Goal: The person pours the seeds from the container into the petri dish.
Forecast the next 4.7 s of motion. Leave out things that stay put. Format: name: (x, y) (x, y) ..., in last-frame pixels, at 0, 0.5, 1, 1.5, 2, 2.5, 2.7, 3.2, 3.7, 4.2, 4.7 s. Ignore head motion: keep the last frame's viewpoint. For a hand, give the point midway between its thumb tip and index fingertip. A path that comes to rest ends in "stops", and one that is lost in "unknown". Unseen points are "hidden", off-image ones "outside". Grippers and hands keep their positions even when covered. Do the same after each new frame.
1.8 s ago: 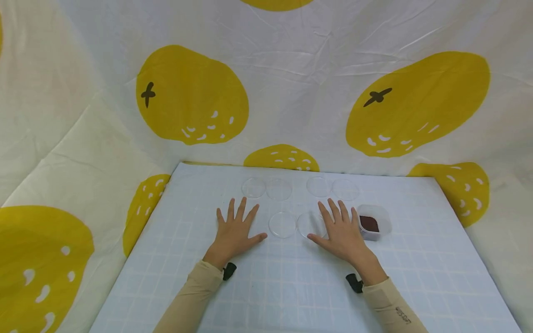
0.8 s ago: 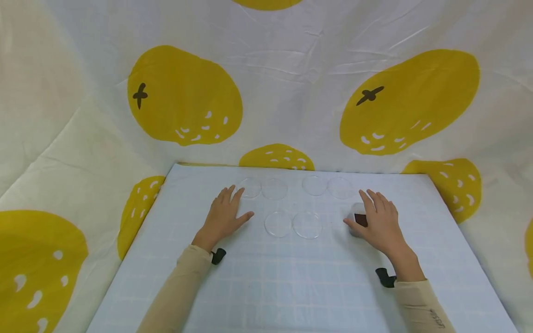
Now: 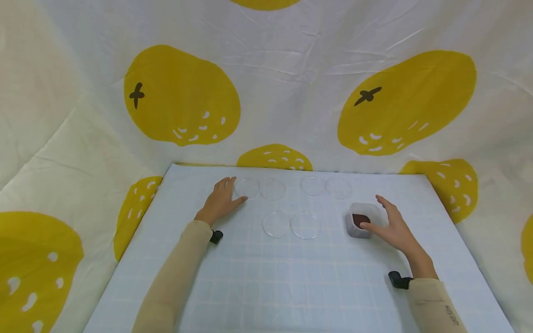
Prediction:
clear plastic seed container: (363, 220) (365, 220) (365, 220) (362, 215) (348, 202) (325, 191) (315, 187) (292, 178) (280, 175) (267, 174) (258, 172)
right hand: (372, 211) (370, 216) (369, 218) (366, 214) (351, 201) (329, 189) (318, 185) (294, 176) (283, 173) (270, 171) (262, 170)

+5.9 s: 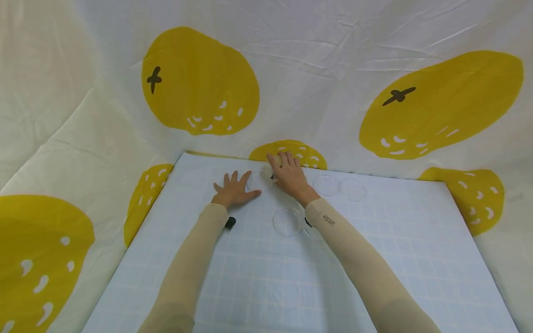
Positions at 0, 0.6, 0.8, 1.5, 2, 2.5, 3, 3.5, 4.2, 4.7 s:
clear plastic seed container: (271, 171) (271, 172) (271, 172) (270, 170) (270, 169) (274, 166) (281, 165) (292, 169) (319, 174) (346, 187)
right hand: (269, 168) (268, 168) (268, 167) (268, 165) (268, 163) (272, 163) (280, 162) (291, 165) (319, 171) (346, 180)

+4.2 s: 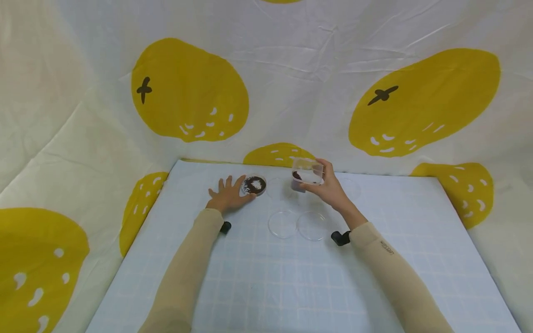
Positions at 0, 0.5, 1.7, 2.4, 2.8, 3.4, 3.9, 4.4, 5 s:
clear plastic seed container: (306, 175) (332, 186) (385, 207) (395, 214) (394, 216) (390, 216) stops
right hand: (310, 172) (337, 180) (394, 203) (401, 212) (401, 213) (408, 203) (390, 189) (354, 181) (311, 175)

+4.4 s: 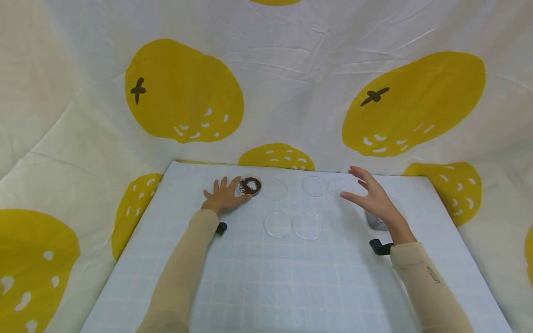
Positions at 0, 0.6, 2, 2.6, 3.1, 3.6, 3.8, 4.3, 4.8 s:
clear petri dish lid: (275, 188) (275, 188) (275, 188) (273, 188) (273, 188) (274, 187) (273, 185) (267, 181) (260, 180)
right hand: (347, 181) (305, 175) (275, 188) (275, 190) (275, 190) (273, 185) (271, 184) (265, 179) (258, 178)

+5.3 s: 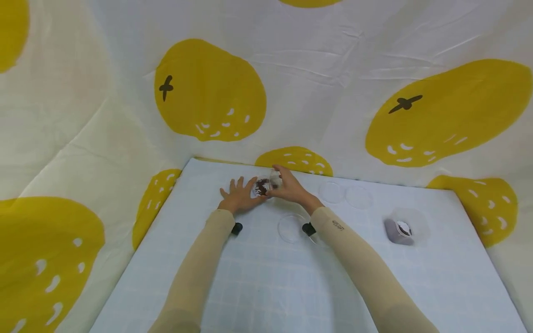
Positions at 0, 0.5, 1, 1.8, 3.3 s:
right hand: (269, 179) (264, 179) (258, 181) (257, 185) (290, 185)

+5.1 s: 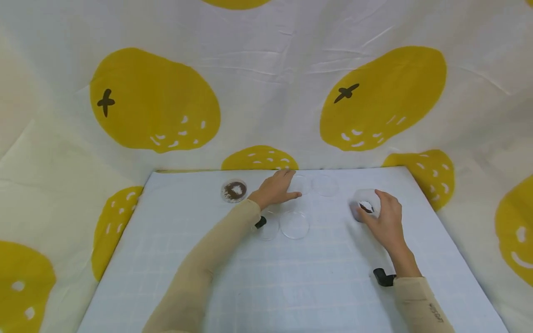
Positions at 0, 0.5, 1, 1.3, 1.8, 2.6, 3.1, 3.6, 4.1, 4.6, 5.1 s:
clear plastic seed container: (366, 204) (369, 205) (368, 205) (368, 205) (362, 199) (345, 186) (332, 180) (322, 178) (317, 176) (314, 175) (312, 175)
right hand: (369, 203) (377, 206) (375, 206) (374, 206) (368, 202) (348, 187) (335, 181) (324, 177) (318, 175) stops

